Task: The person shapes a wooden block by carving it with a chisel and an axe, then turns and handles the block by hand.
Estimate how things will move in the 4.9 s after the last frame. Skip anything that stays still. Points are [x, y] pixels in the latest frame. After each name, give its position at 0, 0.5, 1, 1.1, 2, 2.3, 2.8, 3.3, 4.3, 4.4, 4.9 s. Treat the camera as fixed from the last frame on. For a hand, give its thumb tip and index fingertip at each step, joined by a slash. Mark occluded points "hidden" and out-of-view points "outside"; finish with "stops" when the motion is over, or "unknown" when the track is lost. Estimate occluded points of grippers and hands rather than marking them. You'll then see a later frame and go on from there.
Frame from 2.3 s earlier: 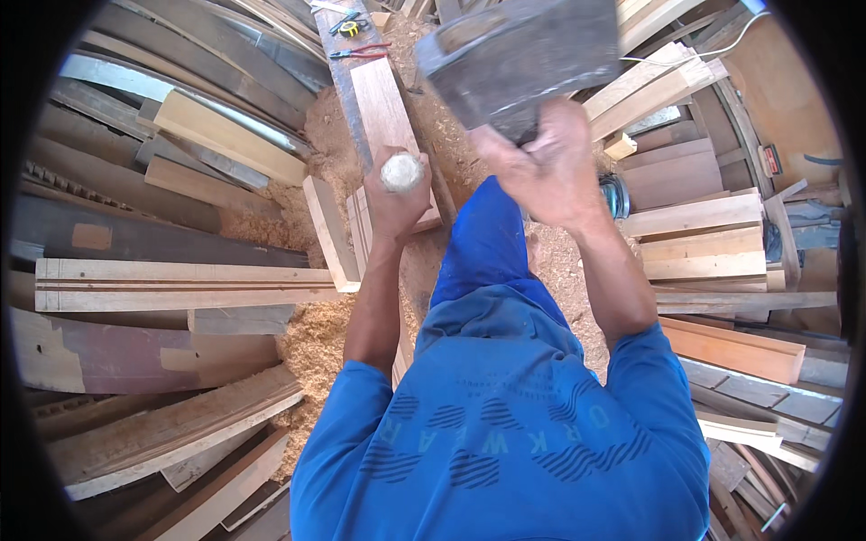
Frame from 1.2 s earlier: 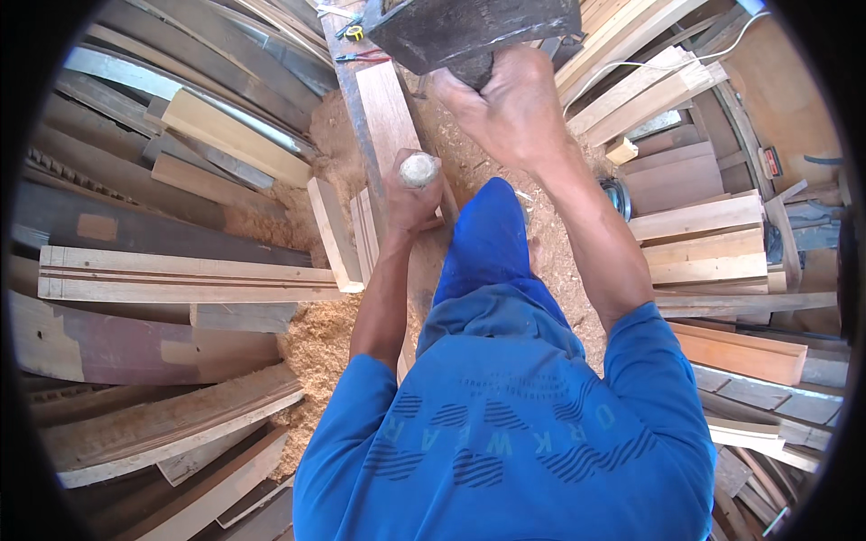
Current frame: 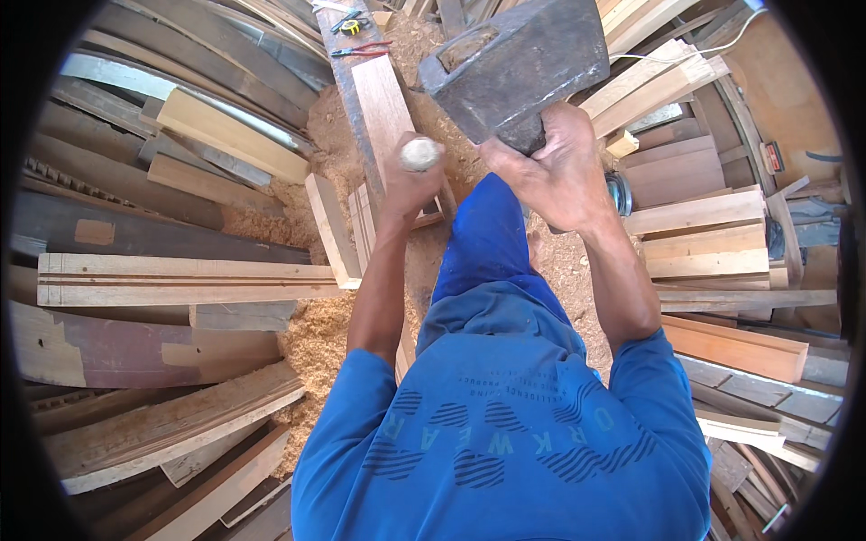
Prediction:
axe with dark steel head: [517, 74] [495, 77] [467, 76] [496, 68] [518, 74] [518, 69] [528, 66] [544, 71] [544, 72] [544, 73] [433, 85]
chisel with worn pale handle end: [419, 156] [419, 167] [409, 173] [405, 166] [428, 157] [415, 163] [409, 164] [409, 160] [419, 161] stops
right hand: [491, 140]/[486, 114] [460, 147]/[474, 129] [471, 149]/[474, 126] [479, 134]/[478, 108] [484, 134]/[480, 106] [481, 135]/[476, 107] [480, 138]/[477, 105] [489, 139]/[482, 109] [484, 140]/[481, 113] [484, 140]/[480, 113] [461, 145]/[480, 136]

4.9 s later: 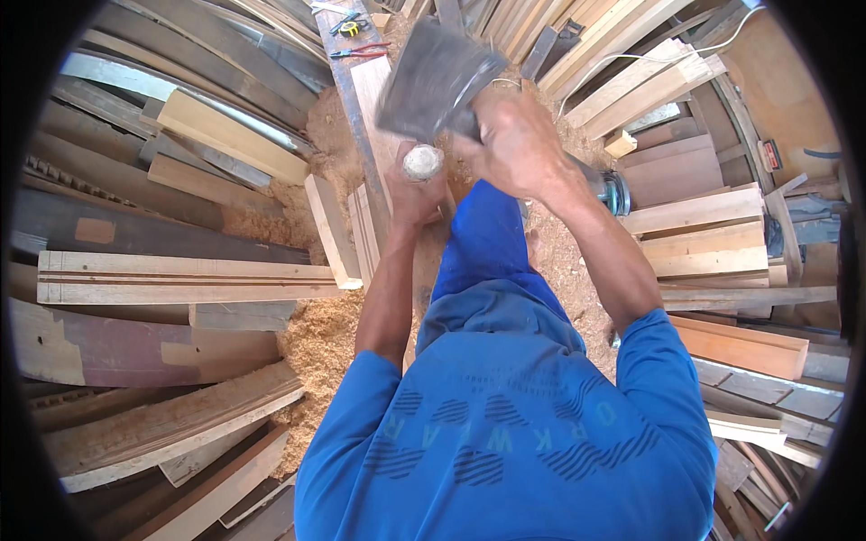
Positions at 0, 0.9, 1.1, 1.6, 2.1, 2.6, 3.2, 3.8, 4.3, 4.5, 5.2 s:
axe with dark steel head: [436, 84] [448, 120] [444, 56] [472, 94] [509, 71] [450, 114] [488, 147] [552, 162] [542, 160] [555, 165] [563, 168]
chisel with worn pale handle end: [422, 162] [406, 161] [414, 156] [393, 169] [398, 168] [409, 179] [517, 235] [540, 237] [534, 236] [542, 240] [547, 237]
pale rectangular wooden block: [375, 124] [375, 124] [375, 124] [375, 124] [375, 124] [375, 124] [375, 124] [394, 130] stops
left hand: [442, 158]/[430, 145] [434, 151]/[424, 150] [434, 149]/[424, 147] [417, 159]/[405, 160] [421, 157]/[409, 159] [428, 169]/[416, 159] [536, 221]/[527, 208] [430, 216]/[438, 203] [420, 196]/[428, 159] [389, 215]/[428, 183] [462, 182]/[467, 137]
right hand: [463, 143]/[482, 134] [468, 160]/[483, 147] [452, 130]/[466, 115] [472, 152]/[482, 135] [480, 133]/[481, 109] [449, 166]/[470, 155] [490, 186]/[480, 183] [533, 195]/[529, 197] [526, 198]/[524, 198] [534, 199]/[530, 200] [543, 199]/[541, 200]

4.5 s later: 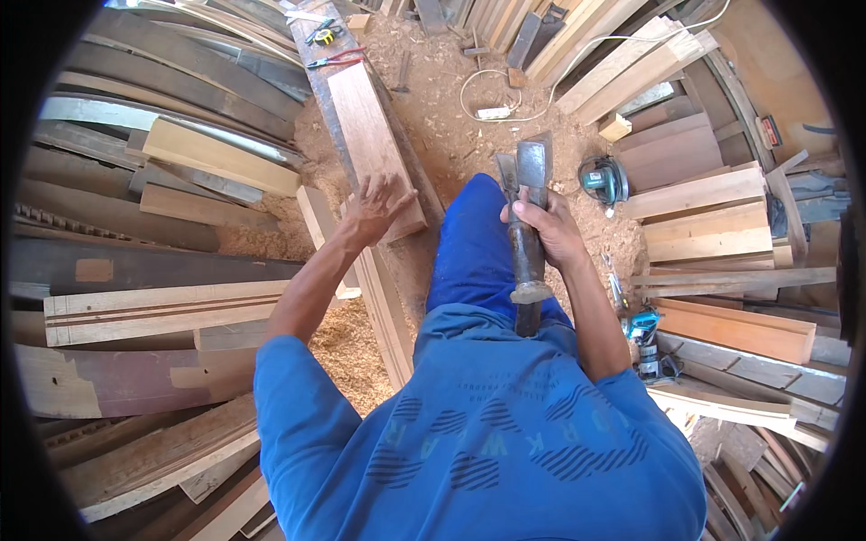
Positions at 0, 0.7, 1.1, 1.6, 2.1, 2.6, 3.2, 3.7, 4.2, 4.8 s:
axe with dark steel head: [533, 165] [544, 166] [540, 161] [538, 163] [546, 166] [553, 166] [541, 166] [518, 159] [507, 152] [508, 153]
chisel with worn pale handle end: [525, 246] [531, 241] [528, 231] [526, 233] [534, 233] [537, 233] [528, 223] [511, 207] [501, 202] [503, 208]
pale rectangular wooden block: [372, 143] [371, 138] [360, 153] [353, 170] [358, 183] [362, 177] [400, 189] [389, 122] [386, 140] [364, 189]
left hand: [375, 226]/[410, 190] [445, 185]/[445, 139] [439, 195]/[432, 133] [431, 187]/[424, 154] [440, 168]/[415, 147] [450, 155]/[413, 148] [413, 172]/[380, 143] [408, 177]/[371, 146] [398, 229]/[356, 205] [364, 269]/[352, 258]
right hand: [513, 204]/[511, 205] [524, 202]/[523, 202] [522, 193]/[520, 196] [521, 194]/[519, 196] [530, 194]/[528, 196] [534, 195]/[534, 199] [525, 191]/[527, 195] [509, 180]/[509, 189] [497, 174]/[499, 182] [499, 177]/[497, 184]

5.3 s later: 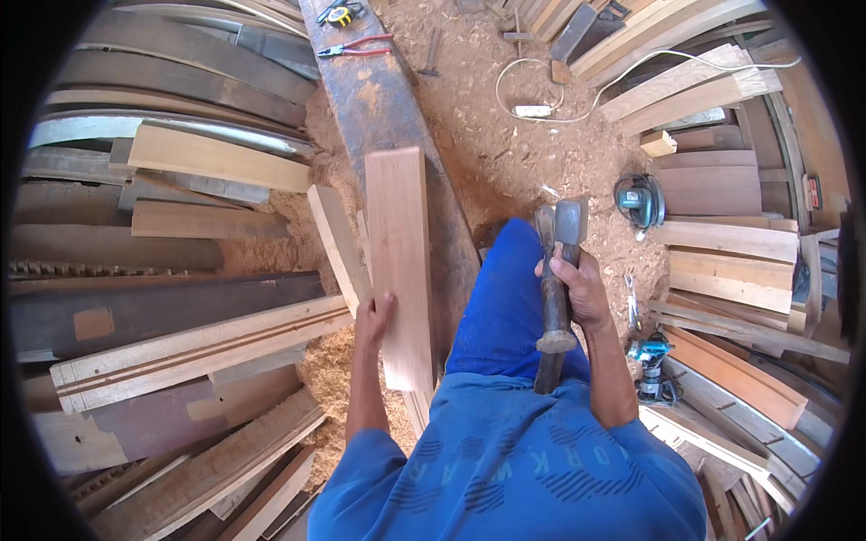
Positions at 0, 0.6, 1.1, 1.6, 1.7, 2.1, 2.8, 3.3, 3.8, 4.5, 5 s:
axe with dark steel head: [570, 225] [595, 237] [593, 259] [613, 281] [627, 302] [577, 321] [582, 321] [393, 247] [380, 155] [578, 314] [694, 491]
chisel with worn pale handle end: [553, 293] [567, 308] [560, 330] [463, 400] [414, 349] [397, 267] [394, 265] [393, 268] [394, 232] [395, 255] [382, 243]
pale rectangular wooden block: [401, 264] [390, 296] stops
left hand: [390, 290]/[385, 283] [408, 299]/[383, 265] [444, 292]/[412, 263] [512, 394]/[499, 387] [466, 346]/[445, 333] [427, 254]/[407, 254] [415, 250]/[397, 252] [419, 256]/[403, 256] [415, 231]/[400, 227] [421, 237]/[405, 244] [410, 228]/[395, 232]
right hand: [556, 258]/[553, 258] [571, 273]/[568, 269] [565, 300]/[559, 289] [558, 324]/[558, 316] [557, 336]/[559, 328] [511, 345]/[524, 347] [513, 344]/[523, 342] [432, 278]/[457, 271] [417, 228]/[441, 199] [488, 378]/[494, 339] [508, 485]/[542, 461]

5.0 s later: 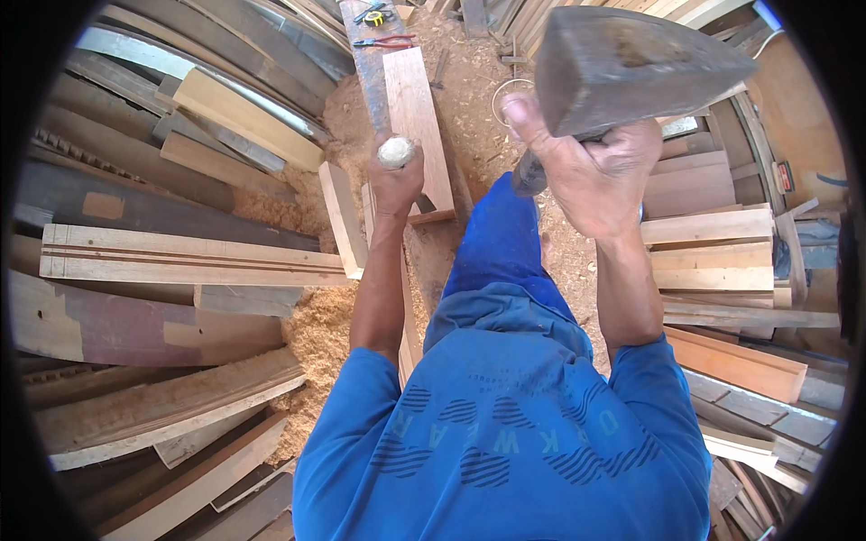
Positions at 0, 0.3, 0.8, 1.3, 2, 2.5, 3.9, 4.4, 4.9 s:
axe with dark steel head: [625, 74] [672, 87] [433, 137] [421, 137] [537, 50] [440, 140] [619, 86] [524, 13] [470, 79]
chisel with worn pale handle end: [396, 153] [421, 152] [415, 166] [424, 174] [398, 167] [394, 179] [425, 160] [422, 154] [410, 167]
left hand: [420, 142]/[407, 145] [438, 146]/[426, 145] [438, 152]/[427, 149] [440, 162]/[429, 163] [421, 156]/[407, 162] [423, 178]/[416, 163] [446, 151]/[434, 153] [443, 145]/[430, 147] [432, 158]/[420, 155]
right hand: [504, 110]/[524, 107] [529, 94]/[554, 90] [469, 159]/[480, 148] [459, 140]/[475, 135] [476, 108]/[476, 82] [461, 179]/[467, 165] [500, 110]/[509, 99] [474, 32]/[497, 47] [468, 139]/[479, 124]

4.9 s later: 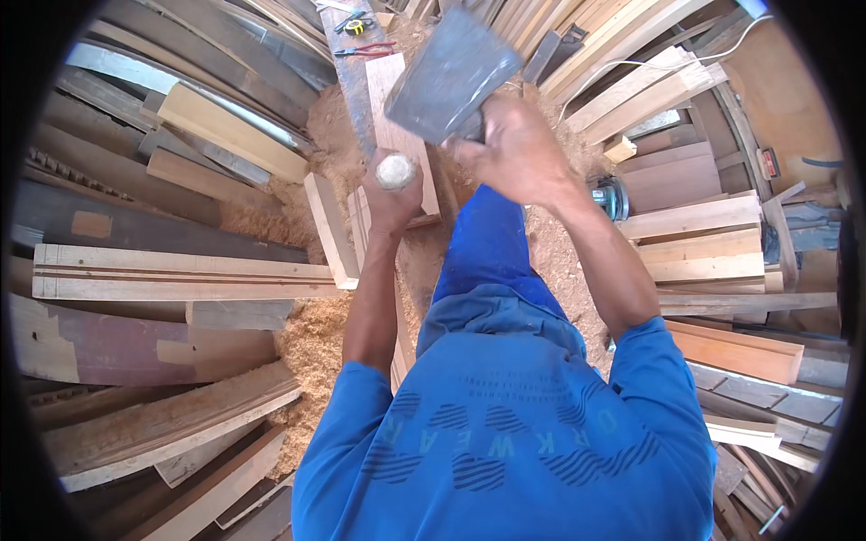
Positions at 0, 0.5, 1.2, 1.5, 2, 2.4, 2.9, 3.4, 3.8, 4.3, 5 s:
axe with dark steel head: [453, 81] [494, 64] [501, 72] [509, 72] [514, 73] [524, 69] [430, 113] [440, 93] [431, 108] [470, 62] [474, 70]
chisel with worn pale handle end: [395, 172] [398, 175] [396, 162] [401, 160] [411, 154] [399, 151] [414, 157] [417, 141] [419, 154] [398, 155] [409, 171]
left hand: [416, 162]/[405, 159] [417, 166]/[407, 166] [419, 149]/[407, 148] [421, 148]/[412, 146] [433, 142]/[422, 139] [422, 140]/[411, 143] [440, 140]/[429, 130] [438, 133]/[428, 133] [440, 146]/[433, 141] [419, 146]/[408, 147] [431, 159]/[419, 160]
right hand: [453, 141]/[464, 126] [456, 129]/[473, 122] [473, 136]/[480, 114] [482, 135]/[482, 109] [486, 134]/[484, 108] [492, 127]/[488, 102] [460, 140]/[482, 134] [462, 128]/[482, 122] [466, 130]/[476, 119] [461, 115]/[479, 102] [462, 126]/[485, 117]

